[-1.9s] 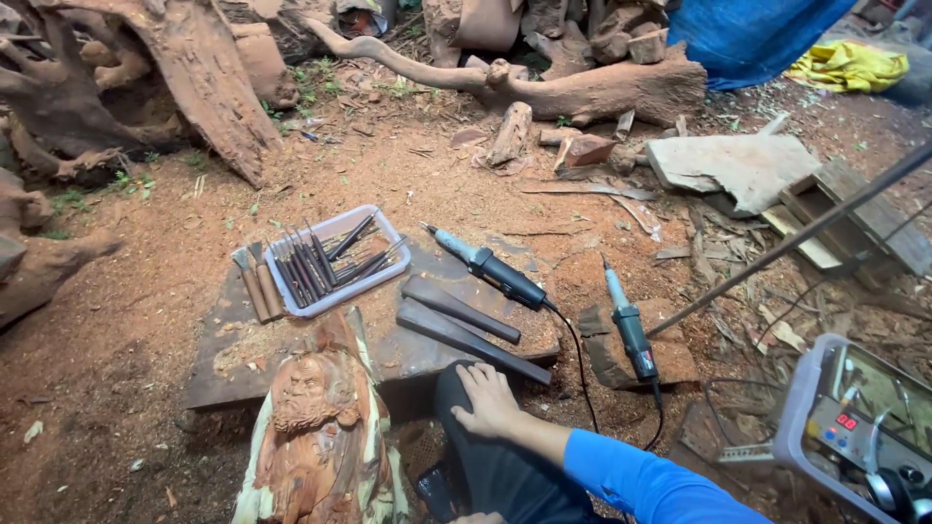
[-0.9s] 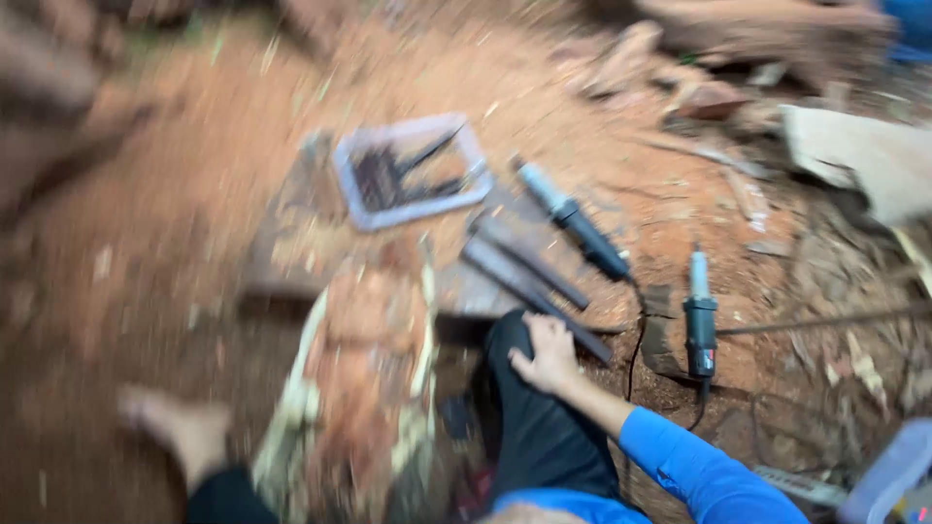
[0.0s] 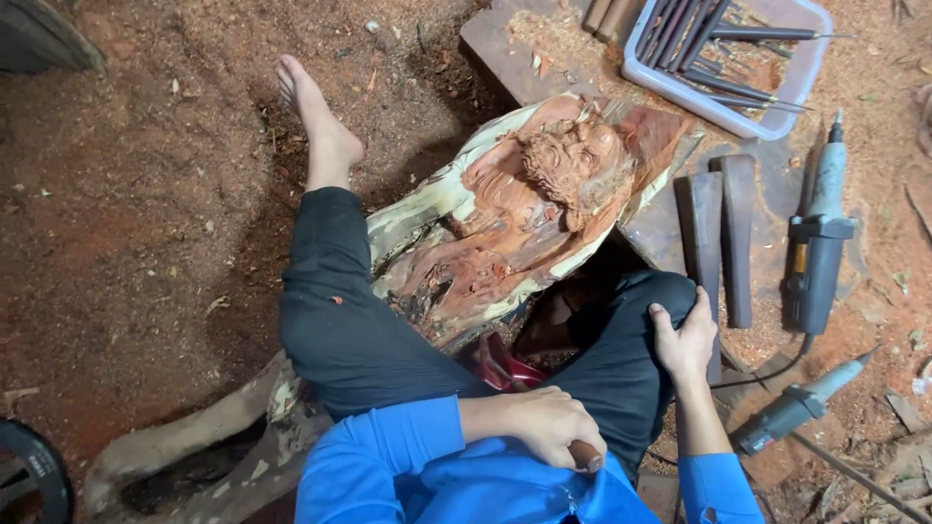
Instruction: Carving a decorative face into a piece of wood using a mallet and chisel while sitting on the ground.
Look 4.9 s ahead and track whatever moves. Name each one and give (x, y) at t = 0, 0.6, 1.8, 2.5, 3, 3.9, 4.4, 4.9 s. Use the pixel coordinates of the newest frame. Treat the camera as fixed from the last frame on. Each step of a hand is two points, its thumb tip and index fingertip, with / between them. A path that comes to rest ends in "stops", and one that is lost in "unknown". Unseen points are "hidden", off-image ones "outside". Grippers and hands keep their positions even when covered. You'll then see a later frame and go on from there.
long dark wooden mallet: (702, 269) (702, 269) (690, 285) (586, 384) (528, 407) (587, 392) (581, 415) (600, 406)
wooden-handled chisel: (580, 450) (556, 395) (483, 291) (438, 290) (460, 288) (508, 308) (504, 312) (512, 299)
left hand: (570, 464)/(593, 468) (566, 411)/(567, 403) (514, 275)/(512, 260) (476, 271)/(473, 253) (492, 273)/(480, 259) (531, 273)/(516, 285) (529, 276)/(515, 287) (548, 282)/(540, 264)

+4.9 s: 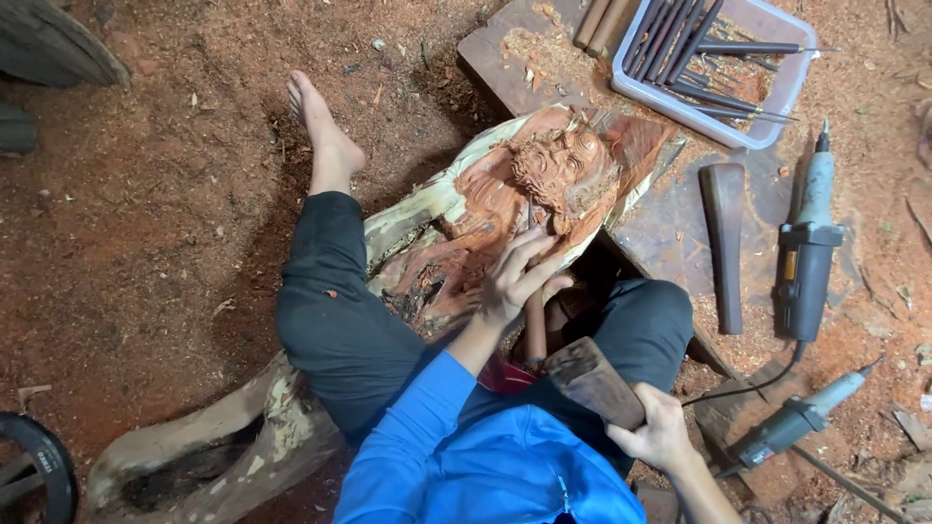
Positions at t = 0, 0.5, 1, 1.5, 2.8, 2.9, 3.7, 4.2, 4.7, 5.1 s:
long dark wooden mallet: (615, 400) (649, 402) (667, 395) (664, 387) (662, 374) (662, 373) (661, 370) (682, 372) (696, 290) (706, 293)
wooden-handled chisel: (533, 291) (527, 314) (581, 423) (572, 409) (600, 307) (577, 315) (605, 309) (600, 361) (557, 432) (560, 403)
left hand: (569, 276)/(561, 258) (566, 287)/(564, 275) (597, 438)/(582, 420) (583, 431)/(579, 410) (647, 326)/(616, 324) (625, 312)/(595, 317) (655, 330)/(621, 330) (653, 382)/(616, 373) (580, 451)/(560, 443) (575, 416)/(552, 408)
right hand: (614, 420)/(626, 403) (625, 423)/(643, 397) (640, 419)/(657, 406) (640, 408)/(657, 377) (635, 394)/(649, 362) (638, 393)/(650, 364) (639, 391)/(652, 368) (658, 366)/(685, 357) (677, 309)/(699, 302) (685, 449)/(692, 440)

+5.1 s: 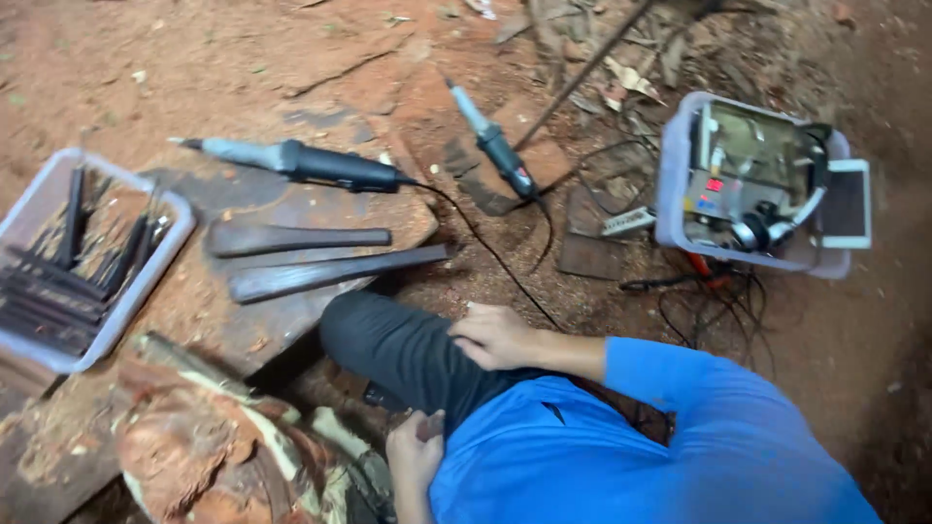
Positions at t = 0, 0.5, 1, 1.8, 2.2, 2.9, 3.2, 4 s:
wooden-handled chisel: (425, 432) (424, 424) (424, 436) (411, 426) (414, 414) (419, 414) (427, 409) (432, 409)
cigarette: hidden (734, 181) (625, 206) (467, 243) outside hidden hidden hidden
left hand: (440, 418)/(430, 440) (437, 419)/(431, 433) (438, 428)/(435, 439) (425, 422)/(424, 421) (430, 406)/(427, 410) (433, 397)/(432, 409) (442, 396)/(439, 406) (445, 397)/(442, 409)
right hand: (462, 337)/(454, 330) (749, 178)/(762, 195) (697, 201)/(717, 198) (483, 245)/(469, 241) outside unknown

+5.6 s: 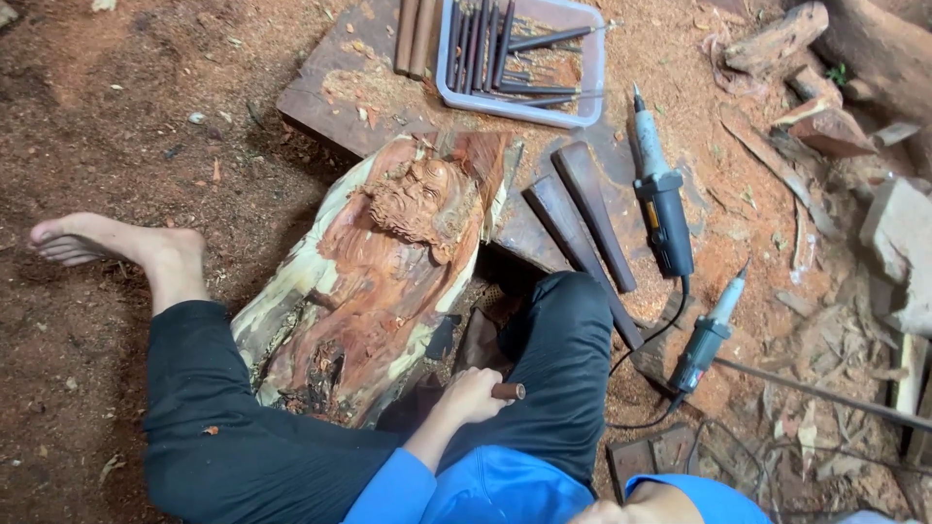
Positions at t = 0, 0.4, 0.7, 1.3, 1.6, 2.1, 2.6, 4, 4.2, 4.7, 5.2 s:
long dark wooden mallet: (581, 256) (581, 256) (581, 256) (581, 256) (581, 256) (581, 256) (572, 237) (588, 295) (604, 296) (557, 264) (551, 259)
wooden-handled chisel: (488, 389) (489, 384) (476, 373) (481, 373) (481, 373) (472, 377) (475, 368) (458, 284) (453, 265) (455, 260) (451, 254)
cigarette: hidden (647, 350) (821, 467) outside outside hidden hidden hidden hidden hidden hidden
left hand: (506, 403)/(495, 402) (503, 397)/(491, 391) (493, 386)/(483, 379) (498, 386)/(485, 386) (496, 388)/(484, 388) (491, 388)/(473, 390) (483, 383)/(482, 378) (522, 284)/(512, 247) (516, 259)/(507, 228) (512, 249)/(500, 227) (507, 236)/(489, 218)

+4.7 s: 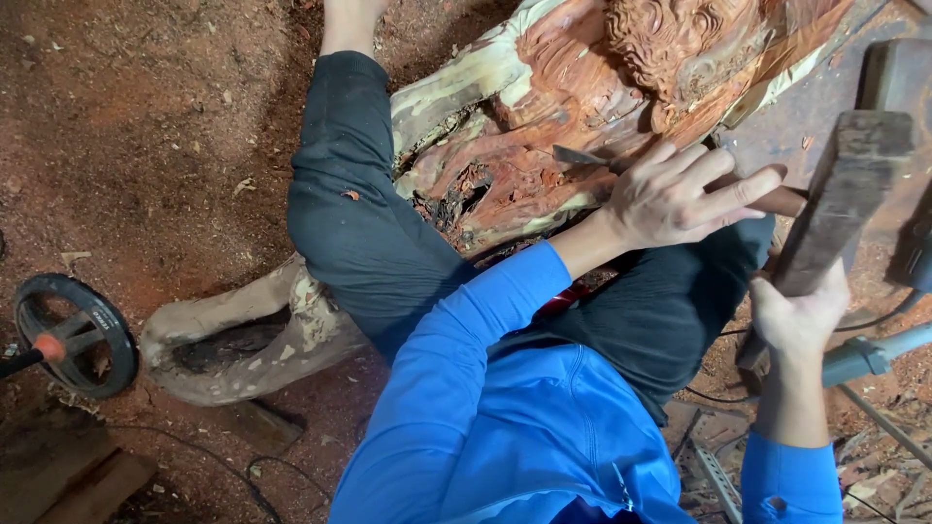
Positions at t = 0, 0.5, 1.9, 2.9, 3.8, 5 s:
long dark wooden mallet: (813, 247) (824, 233) (868, 201) (836, 226) (744, 319) (814, 324)
wooden-handled chisel: (677, 178) (671, 167) (709, 147) (687, 164) (573, 236) (670, 214)
left hand: (764, 199)/(780, 161) (762, 179)/(768, 142) (795, 141)/(813, 116) (794, 187)/(798, 139) (615, 275)/(598, 281) (756, 276)/(753, 221)
right hand: (766, 275)/(791, 245) (771, 272)/(791, 245) (822, 235)/(865, 197) (768, 266)/(800, 228) (725, 330)/(769, 308) (758, 357)/(762, 316)

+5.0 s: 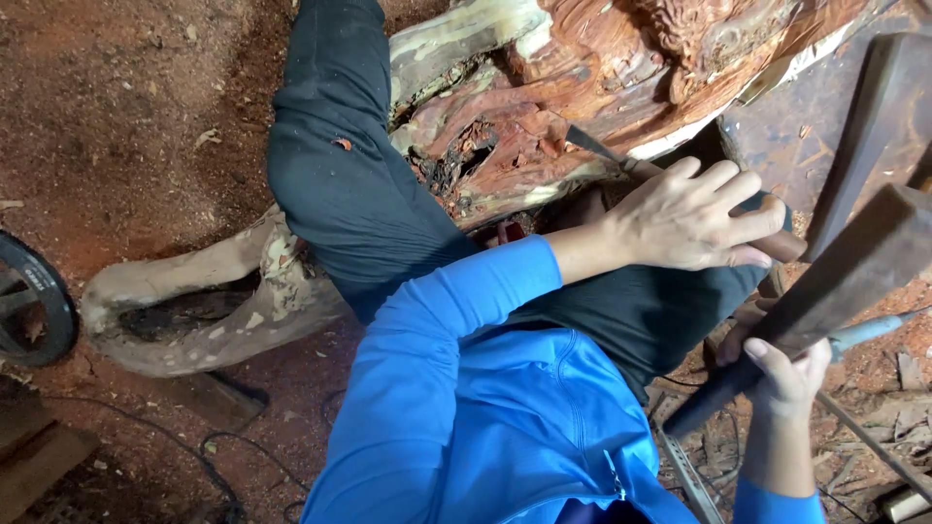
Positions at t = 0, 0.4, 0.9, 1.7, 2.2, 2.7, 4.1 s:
long dark wooden mallet: (808, 313) (734, 318) (669, 276) (493, 218) (482, 195) (684, 164) (762, 253)
wooden-handled chisel: (681, 192) (617, 258) (448, 161) hidden hidden (445, 251) (669, 136)
left hand: (769, 257)/(768, 200) (619, 255)/(632, 231) (434, 158)/(421, 151) (454, 193)/(455, 178) (424, 197)/(430, 190) (503, 258)/(474, 219) (754, 146)/(781, 110)
right hand: (757, 344)/(760, 304) (711, 349)/(726, 321) (654, 325)/(673, 264) (442, 219)/(405, 198) (366, 191)/(353, 156) (641, 221)/(684, 151) (741, 257)/(760, 239)

